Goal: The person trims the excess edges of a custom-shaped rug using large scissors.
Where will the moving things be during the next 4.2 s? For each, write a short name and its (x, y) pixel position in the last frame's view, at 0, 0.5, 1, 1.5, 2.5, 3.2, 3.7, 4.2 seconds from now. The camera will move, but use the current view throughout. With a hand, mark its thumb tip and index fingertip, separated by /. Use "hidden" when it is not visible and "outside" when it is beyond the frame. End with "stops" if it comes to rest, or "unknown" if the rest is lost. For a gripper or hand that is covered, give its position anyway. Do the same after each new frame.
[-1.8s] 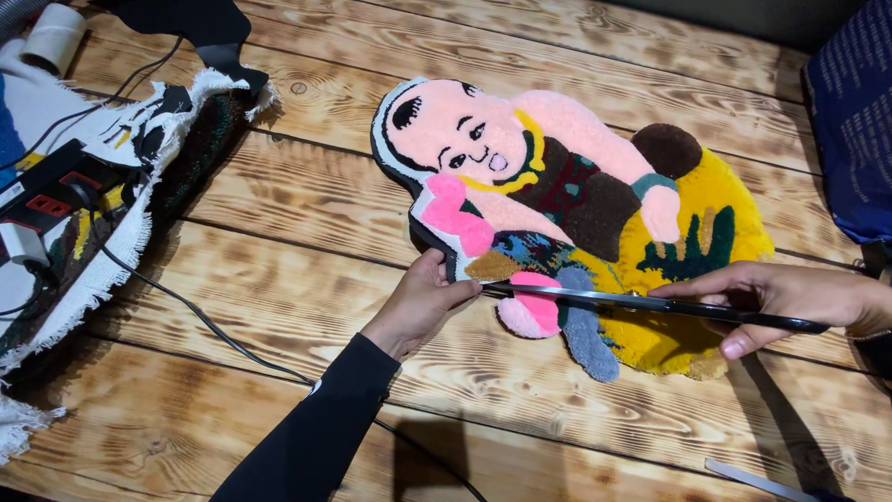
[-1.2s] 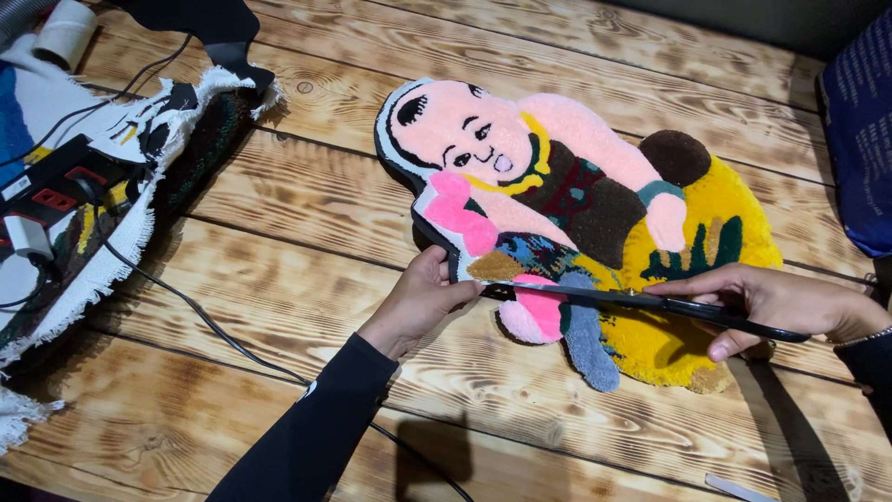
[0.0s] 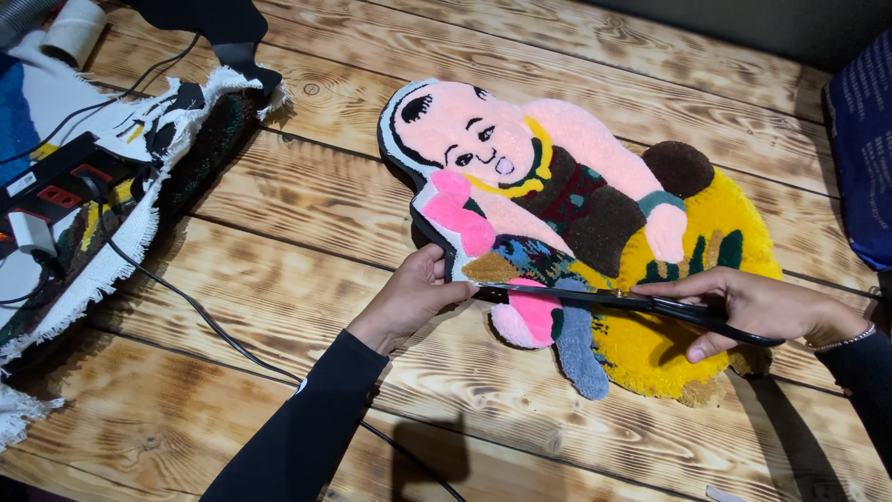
tufted rug shaped like a child: (584, 233) (583, 232) (582, 229) (582, 229) (574, 232) (571, 235) (568, 237) (567, 243)
large black-handled scissors: (616, 300) (606, 303) (608, 311) (607, 316) (595, 342) (585, 367) (581, 376) (575, 389)
right hand: (681, 365)/(628, 291) (666, 367)/(617, 295) (659, 375)/(617, 303) (657, 385)/(616, 309) (636, 423)/(608, 335) (600, 455)/(599, 361) (594, 464)/(602, 382) (585, 483)/(591, 385)

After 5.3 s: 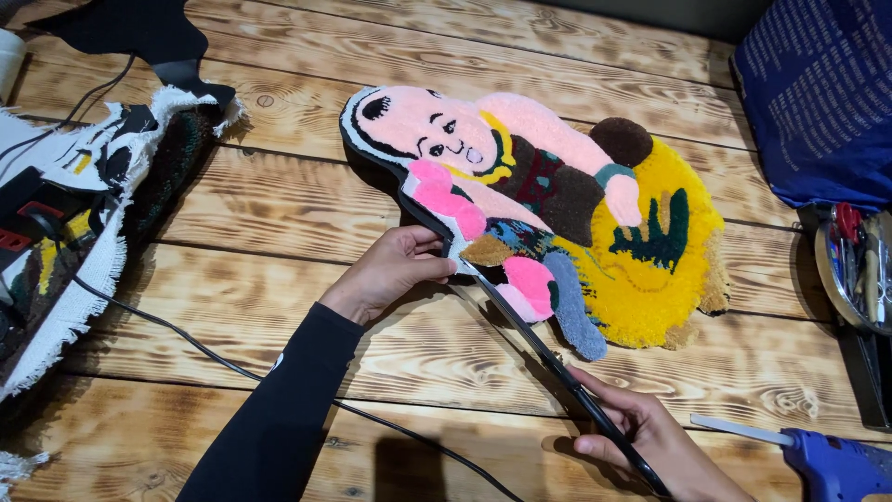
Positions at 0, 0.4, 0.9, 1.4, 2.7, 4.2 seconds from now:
tufted rug shaped like a child: (544, 212) (542, 211) (532, 192) (531, 171) (591, 157) (602, 148)
large black-handled scissors: (553, 363) (587, 309) (600, 253) (639, 296) (640, 391) (653, 387)
left hand: (456, 266)/(465, 242) (453, 241)/(457, 243) (460, 247)/(463, 242) (524, 271)/(522, 260) (612, 262)/(604, 244) (620, 253)/(615, 245)
right hand: (580, 452)/(570, 380) (591, 397)/(616, 338) (591, 317)/(631, 264) (656, 379)/(662, 328) (624, 461)/(645, 413) (638, 454)/(652, 408)

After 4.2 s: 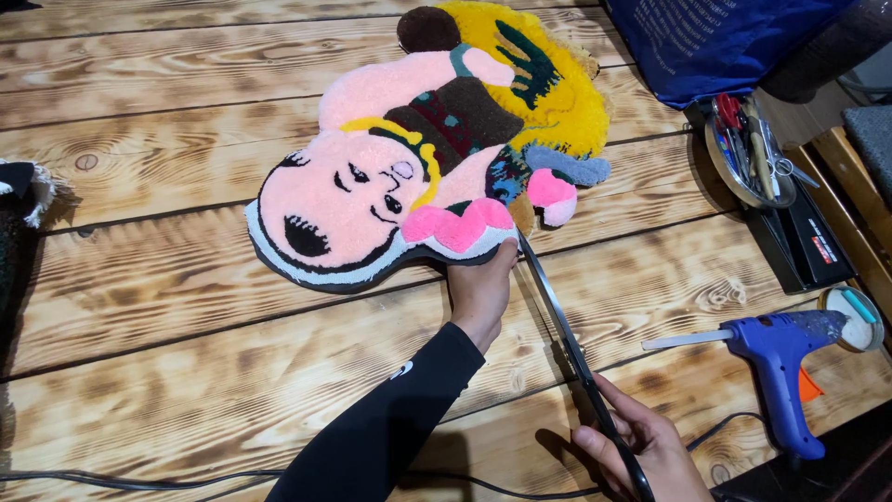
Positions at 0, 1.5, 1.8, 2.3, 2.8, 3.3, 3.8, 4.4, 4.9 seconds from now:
right hand: (579, 431)/(582, 376) (582, 438)/(583, 385) (572, 438)/(587, 380) (569, 441)/(582, 380) (564, 438)/(591, 379) (573, 436)/(583, 379) (572, 423)/(578, 368) (587, 410)/(577, 361) (589, 413)/(585, 360)

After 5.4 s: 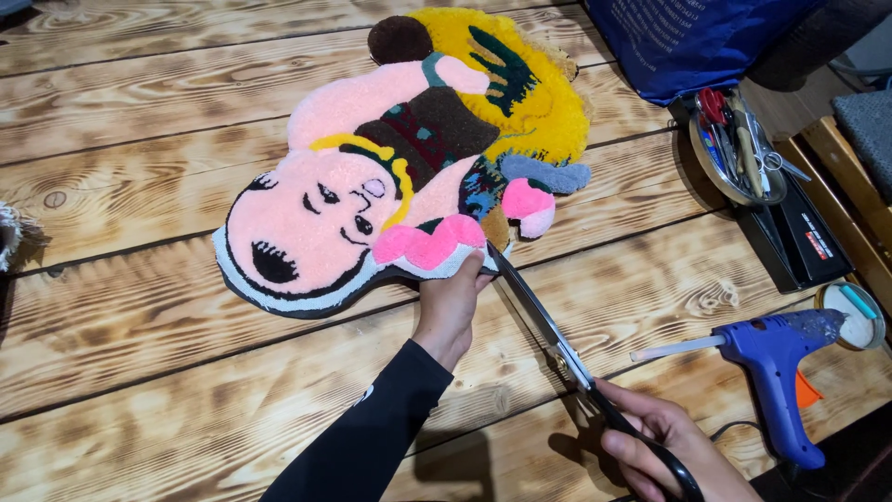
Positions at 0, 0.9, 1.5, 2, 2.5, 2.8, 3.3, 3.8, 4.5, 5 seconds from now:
tufted rug shaped like a child: (443, 149) (393, 190) (387, 200) (357, 206) (361, 196) (362, 191) (359, 190) (351, 192) stops
large black-handled scissors: (573, 365) (534, 292) (526, 276) (451, 211) (410, 197) (403, 189) (394, 200) (384, 206) (378, 212) (379, 214)
left hand: (478, 252)/(474, 239) (357, 294)/(366, 287) (352, 301)/(356, 301) (286, 299)/(299, 299) (271, 292)/(284, 304) (268, 290)/(281, 302) (260, 290)/(274, 296) (251, 291)/(266, 294) (246, 296)/(251, 285) (245, 298)/(256, 291)
right hand: (600, 439)/(587, 381) (595, 360)/(565, 297) (591, 330)/(537, 266) (536, 249)/(467, 199) (492, 216)/(426, 189) (486, 213)/(419, 179) (474, 203)/(405, 192) (459, 215)/(395, 197) (450, 219)/(389, 204) (450, 221)/(387, 202)

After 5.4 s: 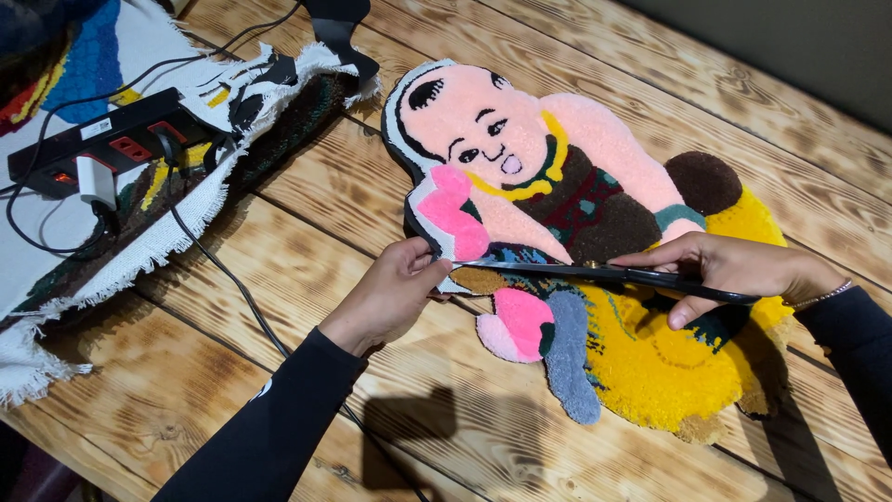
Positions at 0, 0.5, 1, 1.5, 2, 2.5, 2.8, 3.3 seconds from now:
tufted rug shaped like a child: (594, 244) (591, 243) (586, 248) (577, 253) (603, 280) (601, 285) (602, 284) (605, 277)
large black-handled scissors: (594, 272) (591, 272) (622, 288) (601, 387) (621, 501) (607, 501) (585, 495) (576, 482)
left hand: (451, 263)/(461, 259) (450, 261)/(462, 254) (437, 263)/(446, 260) (453, 276)/(461, 272) (499, 334)/(496, 333) (505, 340)/(504, 342) (509, 321)/(519, 323) (508, 315)/(518, 316)
right hand: (665, 333)/(607, 268) (658, 334)/(603, 269) (702, 367)/(639, 294) outside/(623, 408) outside outside outside outside

